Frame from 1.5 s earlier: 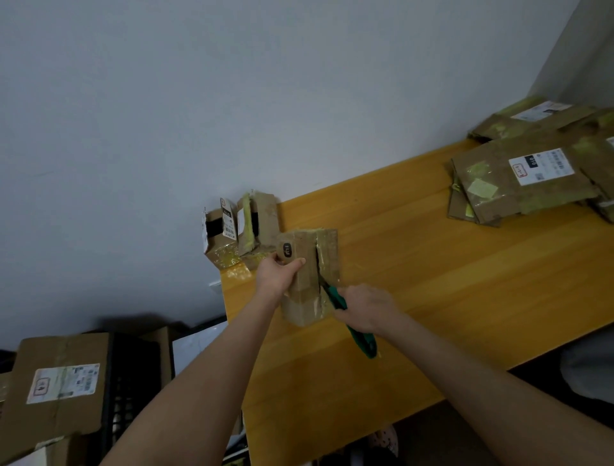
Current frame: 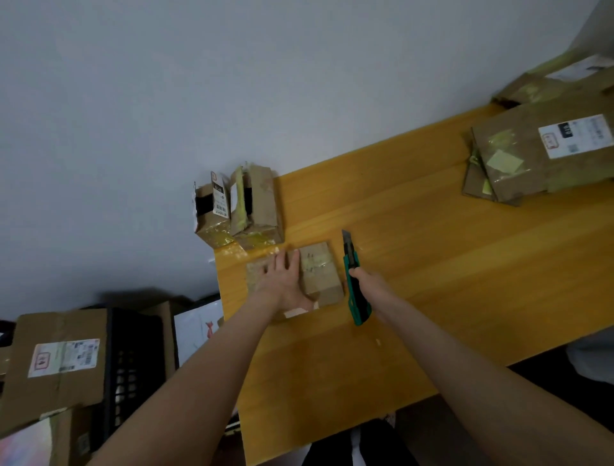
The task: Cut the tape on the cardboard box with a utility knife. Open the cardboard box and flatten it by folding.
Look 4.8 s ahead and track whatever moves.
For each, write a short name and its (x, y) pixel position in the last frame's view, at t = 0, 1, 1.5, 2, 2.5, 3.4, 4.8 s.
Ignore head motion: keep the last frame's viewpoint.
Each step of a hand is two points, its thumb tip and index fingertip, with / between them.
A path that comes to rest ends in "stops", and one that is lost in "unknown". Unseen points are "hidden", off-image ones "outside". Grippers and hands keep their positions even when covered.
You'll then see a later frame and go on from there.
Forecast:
brown cardboard box with black logo: (296, 279) (288, 274) (288, 273) (288, 271) (310, 277) (310, 279) (312, 287)
green and black utility knife: (355, 281) (363, 288) (367, 289) (371, 277) (363, 255) (372, 272) (372, 272)
left hand: (312, 306)/(294, 245) (303, 300)/(284, 240) (302, 297)/(286, 240) (318, 278)/(274, 239) (316, 277)/(284, 257) (293, 259)/(286, 269) (291, 268)/(289, 277)
right hand: (349, 270)/(351, 279) (353, 278)/(346, 267) (357, 283)/(353, 274) (363, 269)/(365, 267) (340, 251)/(353, 254) (325, 276)/(333, 291) (307, 284)/(358, 249)

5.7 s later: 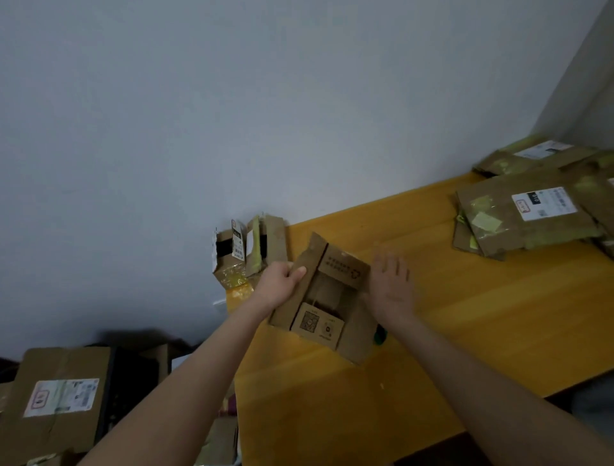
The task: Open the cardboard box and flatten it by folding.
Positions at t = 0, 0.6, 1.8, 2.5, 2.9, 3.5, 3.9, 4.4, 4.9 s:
brown cardboard box with black logo: (326, 298) (316, 253) (315, 240) (342, 253) (341, 254) (345, 256) (337, 255) (319, 266) (330, 261)
left hand: (304, 266)/(305, 281) (279, 212)/(255, 187) (279, 219)/(275, 214) (296, 253)/(300, 252) (282, 270)/(306, 267) (285, 269)/(312, 268) (281, 252)/(293, 252) (301, 279)/(269, 254) (273, 260)/(280, 246)
right hand: (355, 291)/(381, 243) (366, 233)/(370, 254) (378, 257)/(373, 245) (393, 232)/(374, 254) (360, 265)/(391, 229) (363, 239)/(379, 251) (390, 245)/(384, 248) (374, 247)/(367, 252) (390, 249)/(385, 247)

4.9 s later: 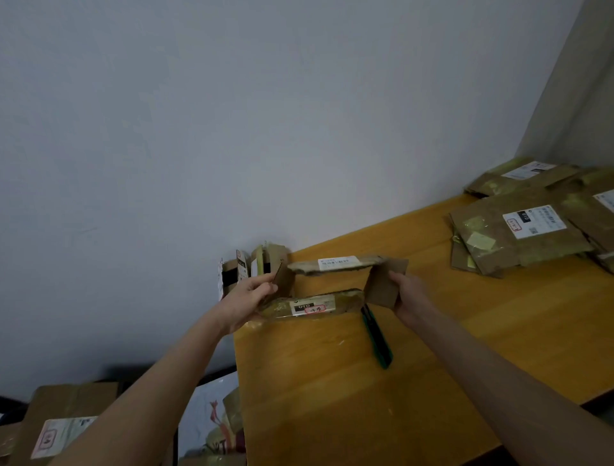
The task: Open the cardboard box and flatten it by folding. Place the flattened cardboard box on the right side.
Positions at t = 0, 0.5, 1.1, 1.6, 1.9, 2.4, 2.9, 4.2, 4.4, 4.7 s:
brown cardboard box with black logo: (331, 286) (339, 303) (305, 353) (323, 371) (330, 374) (333, 391) (332, 381) (325, 361) (329, 340) (356, 303)
left hand: (277, 288)/(283, 275) (284, 333)/(297, 314) (252, 356)/(247, 339) (274, 361)/(259, 341) (312, 351)/(308, 326) (320, 364)/(313, 338) (323, 381)/(309, 353) (279, 365)/(262, 354) (281, 353)/(268, 354) (321, 307)/(316, 314)
right hand: (387, 273)/(382, 271) (374, 286)/(381, 299) (350, 337)/(361, 323) (357, 347)/(354, 340) (321, 343)/(321, 319) (324, 356)/(326, 334) (323, 360)/(326, 338) (351, 357)/(380, 350) (367, 331)/(379, 322) (423, 290)/(425, 283)

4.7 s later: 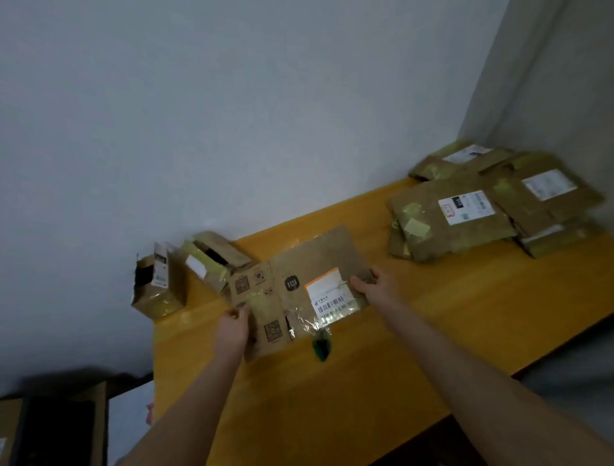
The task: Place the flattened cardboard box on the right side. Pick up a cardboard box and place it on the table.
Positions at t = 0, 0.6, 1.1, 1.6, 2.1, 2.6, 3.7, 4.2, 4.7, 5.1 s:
brown cardboard box with black logo: (299, 291) (431, 199) (466, 163) (471, 167) (468, 159) stops
cardboard box with wide yellow tape: (213, 261) (213, 261) (213, 261) (213, 261) (213, 261) (213, 261) (255, 295) (266, 282) (265, 301) (263, 305)
left hand: (246, 304)/(243, 311) (405, 197)/(395, 202) (442, 154)/(429, 156) (464, 172)/(451, 151) (458, 194)/(447, 166) (385, 270)/(371, 246) (234, 272)/(224, 281) (217, 264)/(230, 280) (243, 294)/(237, 281) (261, 332)/(237, 273)
right hand: (351, 282)/(356, 274) (498, 184)/(508, 178) (504, 154)/(519, 136) (481, 164)/(487, 148) (484, 184)/(478, 170) (406, 252)/(395, 240) (243, 286)/(258, 293) (290, 254)/(282, 281) (277, 299)/(281, 296) (266, 324)/(263, 323)

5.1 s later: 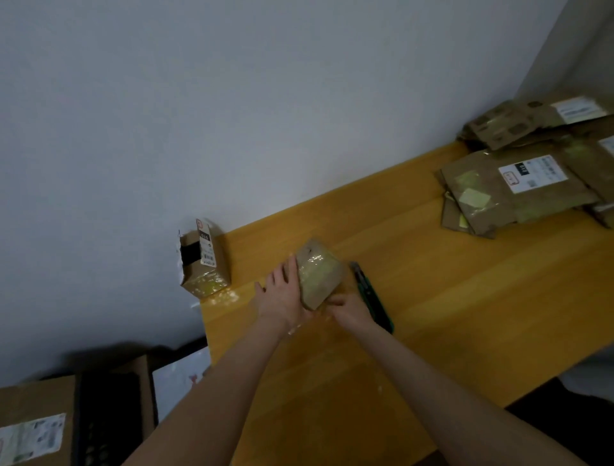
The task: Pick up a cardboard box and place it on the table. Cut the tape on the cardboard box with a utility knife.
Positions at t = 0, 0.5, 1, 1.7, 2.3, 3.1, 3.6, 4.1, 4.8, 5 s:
green and black utility knife: (372, 298) (361, 303) (353, 325) (351, 327) (357, 349) (330, 280) (335, 292) (332, 299) (328, 297) (326, 317)
cardboard box with wide yellow tape: (307, 283) (279, 300) (278, 299) (277, 299) (277, 299) (303, 303) (300, 308) (295, 296) stops
left hand: (321, 314)/(291, 253) (289, 327)/(288, 267) (288, 330)/(285, 266) (289, 330)/(285, 267) (290, 330)/(285, 267) (286, 294)/(275, 295) (289, 293)/(280, 293) (289, 291)/(264, 275) (295, 293)/(269, 277) (292, 293)/(268, 280)
right hand: (326, 306)/(320, 305) (361, 305)/(369, 297) (342, 319)/(348, 293) (340, 324)/(339, 290) (346, 346)/(340, 312) (322, 275)/(327, 282) (327, 291)/(334, 290) (320, 289)/(328, 263) (322, 286)/(326, 255) (318, 304)/(322, 273)

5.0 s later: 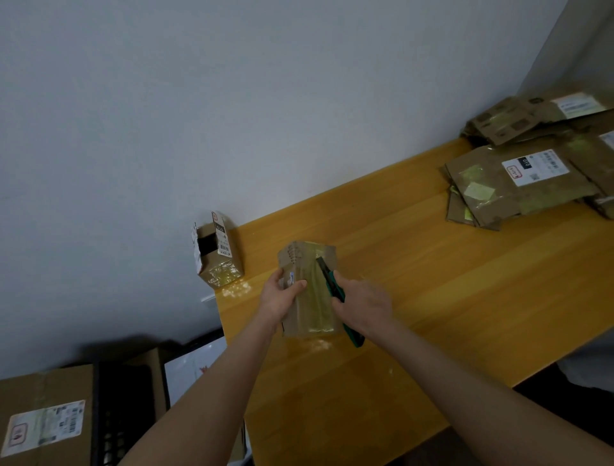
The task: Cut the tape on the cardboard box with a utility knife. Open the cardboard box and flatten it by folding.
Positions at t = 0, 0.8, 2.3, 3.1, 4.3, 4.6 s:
green and black utility knife: (340, 302) (359, 312) (376, 291) (380, 289) (353, 292) (353, 280)
cardboard box with wide yellow tape: (309, 288) (307, 271) (306, 266) (307, 266) (306, 307) (304, 307)
left hand: (306, 280)/(281, 269) (300, 259)/(273, 259) (324, 290)/(317, 235) (323, 293)/(317, 236) (313, 307)/(273, 274) (312, 309)/(272, 275)
right hand: (332, 289)/(335, 261) (346, 303)/(346, 289) (366, 280)/(367, 282) (372, 282)/(368, 259) (323, 281)/(338, 282) (313, 300)/(328, 312)

